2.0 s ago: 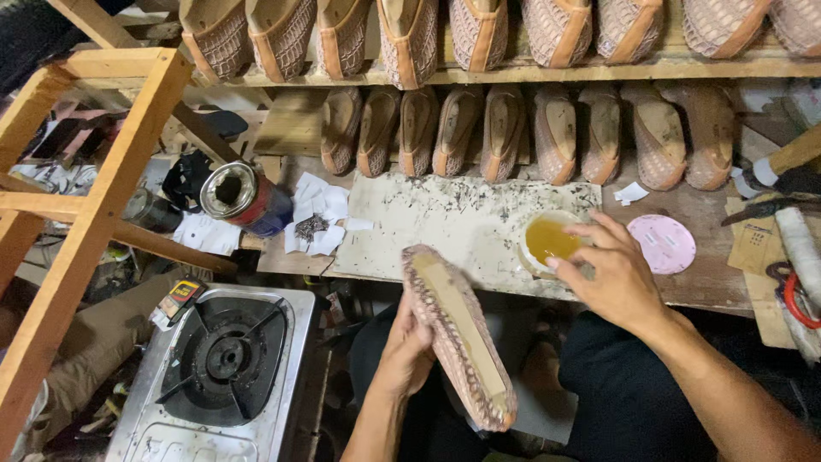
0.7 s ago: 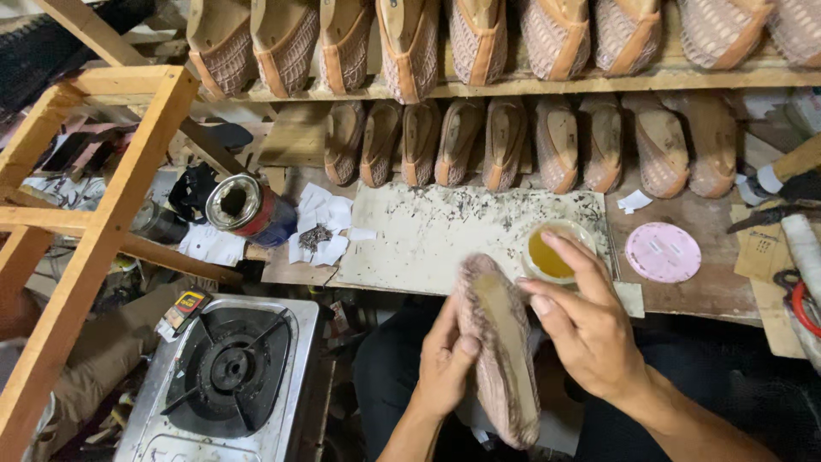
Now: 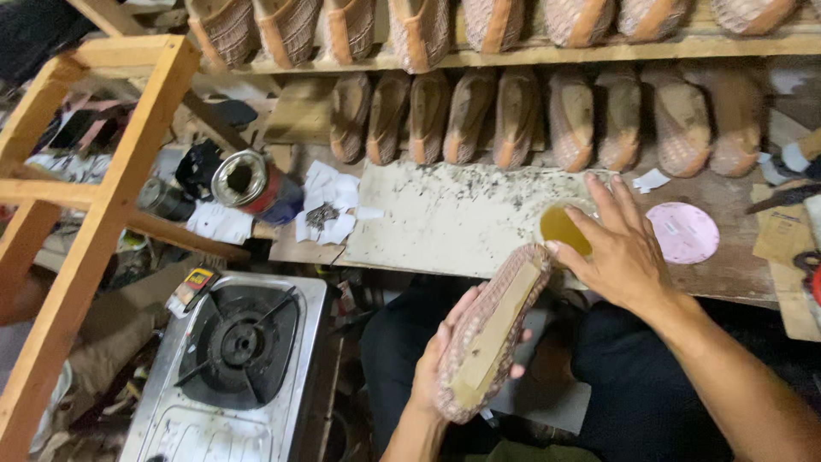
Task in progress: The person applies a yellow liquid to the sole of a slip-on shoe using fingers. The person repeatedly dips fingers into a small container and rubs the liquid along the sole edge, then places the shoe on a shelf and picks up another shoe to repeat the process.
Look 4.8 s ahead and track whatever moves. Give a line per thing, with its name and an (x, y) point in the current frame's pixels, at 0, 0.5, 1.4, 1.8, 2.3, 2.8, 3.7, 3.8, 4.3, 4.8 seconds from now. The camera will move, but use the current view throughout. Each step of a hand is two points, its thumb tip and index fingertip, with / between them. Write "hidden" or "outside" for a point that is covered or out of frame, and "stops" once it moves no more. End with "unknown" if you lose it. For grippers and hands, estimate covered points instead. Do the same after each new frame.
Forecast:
pink woven slip-on shoe: (493, 334) (483, 308) (464, 322) (475, 313) (484, 298) (478, 304) (464, 307) (461, 312) (465, 306) (466, 307)
left hand: (436, 324)/(479, 287) (440, 299)/(463, 266) (419, 313)/(445, 278) (432, 313)/(456, 267) (446, 305)/(463, 260) (441, 308)/(457, 265) (424, 297)/(446, 269) (421, 300)/(444, 271) (425, 294)/(449, 266) (423, 293)/(451, 269)
right hand: (556, 249)/(572, 214) (530, 330)/(515, 316) (536, 266)/(554, 228) (542, 258)/(554, 235) (481, 366)/(468, 315) (480, 342)/(470, 305) (513, 305)/(511, 284) (520, 261)/(531, 233) (526, 296)/(529, 292) (461, 384)/(435, 361)

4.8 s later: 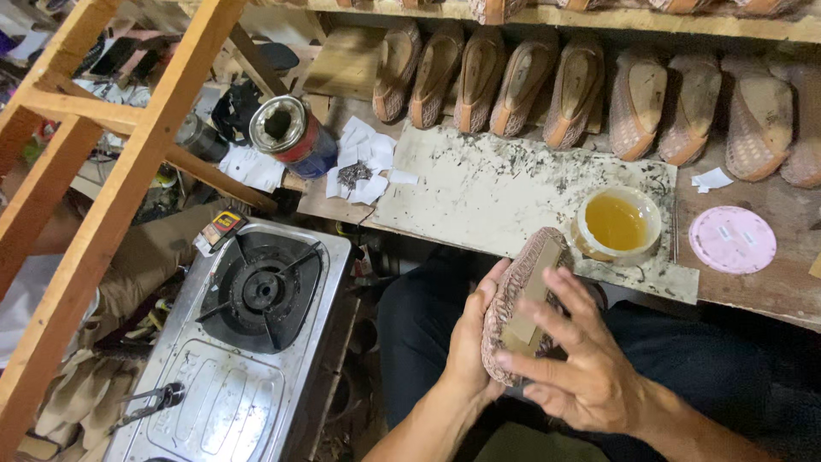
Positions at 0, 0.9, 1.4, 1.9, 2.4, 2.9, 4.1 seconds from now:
pink woven slip-on shoe: (526, 305) (510, 298) (516, 299) (495, 298) (500, 325) (527, 313) (537, 324)
left hand: (483, 285)/(511, 261) (467, 275)/(499, 252) (472, 276)/(503, 253) (440, 290)/(476, 257) (461, 316)/(479, 268) (495, 294)/(510, 262) (509, 315)/(522, 272)
right hand: (527, 391)/(499, 361) (564, 318)/(570, 294) (522, 410)/(513, 356) (570, 319)/(565, 295) (610, 255)/(635, 206) (624, 290)/(604, 298) (571, 321)/(553, 294)

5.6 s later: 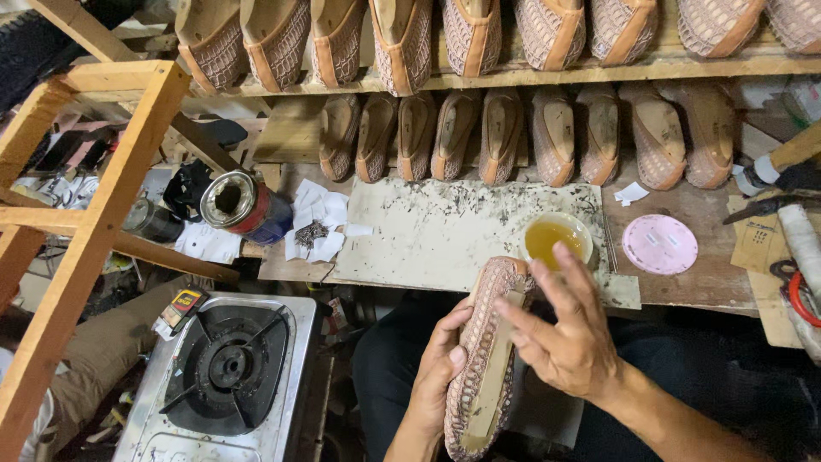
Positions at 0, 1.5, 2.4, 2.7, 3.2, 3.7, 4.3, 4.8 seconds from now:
pink woven slip-on shoe: (486, 358) (466, 362) (465, 359) (449, 355) (468, 341) (468, 344) (443, 362) (480, 359)
left hand: (458, 350)/(475, 311) (432, 357)/(454, 318) (433, 345)/(452, 308) (413, 337)/(439, 306) (437, 327)/(454, 295) (439, 325)/(455, 297) (399, 344)/(433, 306) (437, 344)/(471, 308)
right hand: (514, 333)/(498, 309) (549, 309)/(534, 292) (490, 328)/(479, 296) (515, 278)/(529, 248) (492, 348)/(483, 319) (474, 381)/(457, 353) (540, 280)/(552, 256) (515, 332)/(494, 293)

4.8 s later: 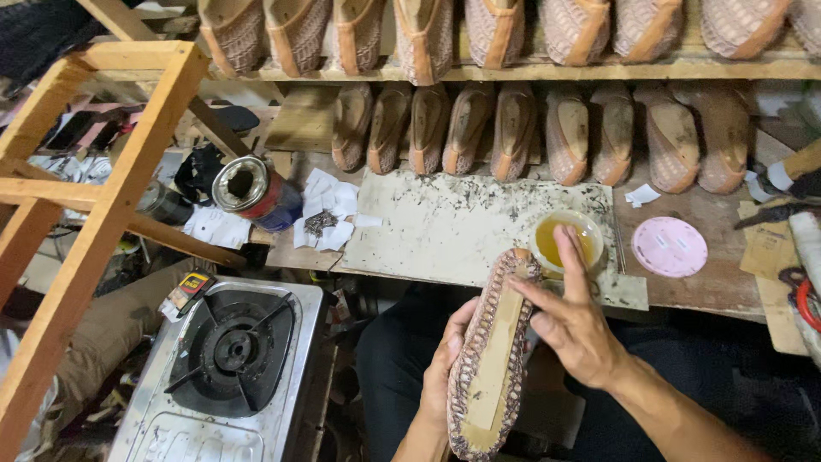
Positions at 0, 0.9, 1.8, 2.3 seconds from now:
pink woven slip-on shoe: (493, 354) (464, 353) (457, 324) (470, 316)
left hand: (449, 336)/(484, 302) (425, 334)/(458, 300) (421, 306)/(436, 277) (389, 320)/(411, 274)
right hand: (531, 327)/(509, 287) (565, 273)/(569, 267) (483, 434)/(467, 399) (542, 374)/(545, 304)

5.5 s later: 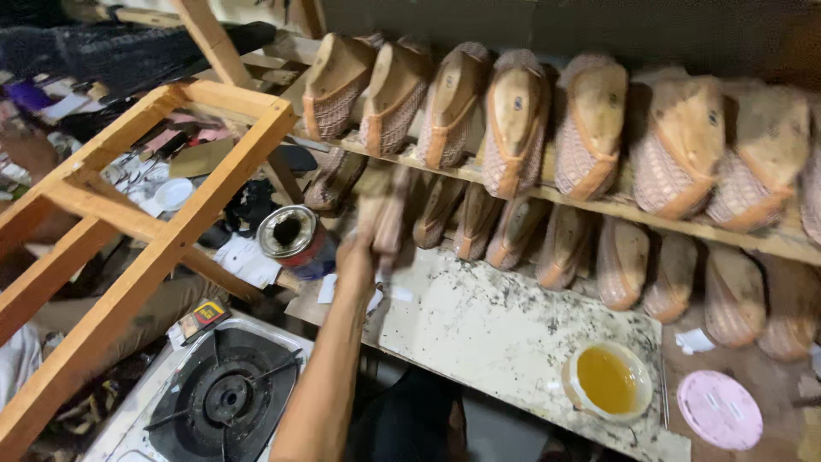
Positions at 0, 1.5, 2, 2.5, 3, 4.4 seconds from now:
pink woven slip-on shoe: (382, 209) outside outside outside outside outside
left hand: (369, 219)/(382, 220) outside outside outside outside outside

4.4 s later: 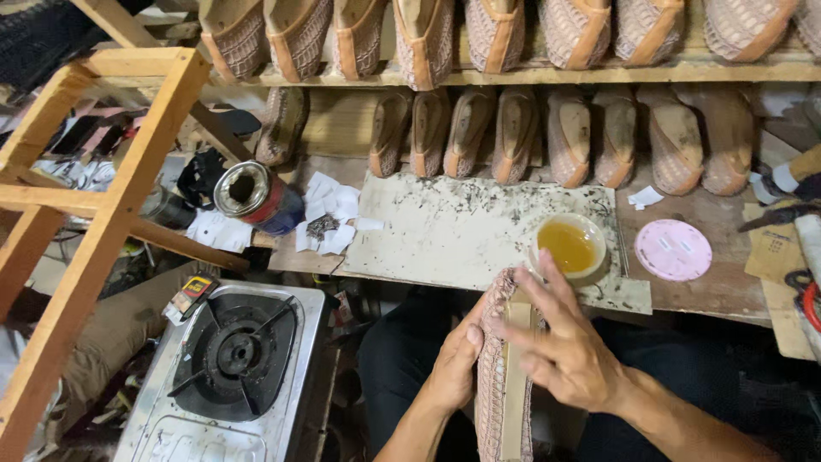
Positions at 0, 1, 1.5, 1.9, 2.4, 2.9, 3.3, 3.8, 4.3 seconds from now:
pink woven slip-on shoe: (505, 368) (464, 360) (502, 367) (501, 366) (474, 357) (500, 347) (507, 347) (510, 361) (477, 344)
left hand: (475, 328)/(500, 285) (428, 347)/(462, 313) (471, 358)/(492, 316) (472, 351)/(489, 318) (440, 356)/(469, 313) (468, 349)/(484, 306) (478, 347)/(493, 305) (477, 360)/(496, 316) (445, 343)/(470, 297)
right hand: (521, 349)/(499, 314) (552, 284)/(557, 286) (516, 363)/(497, 330) (513, 381)/(496, 353) (554, 290)/(569, 254) (535, 358)/(523, 335) (519, 387)/(500, 354) (535, 337)/(523, 316) (556, 295)/(572, 267)

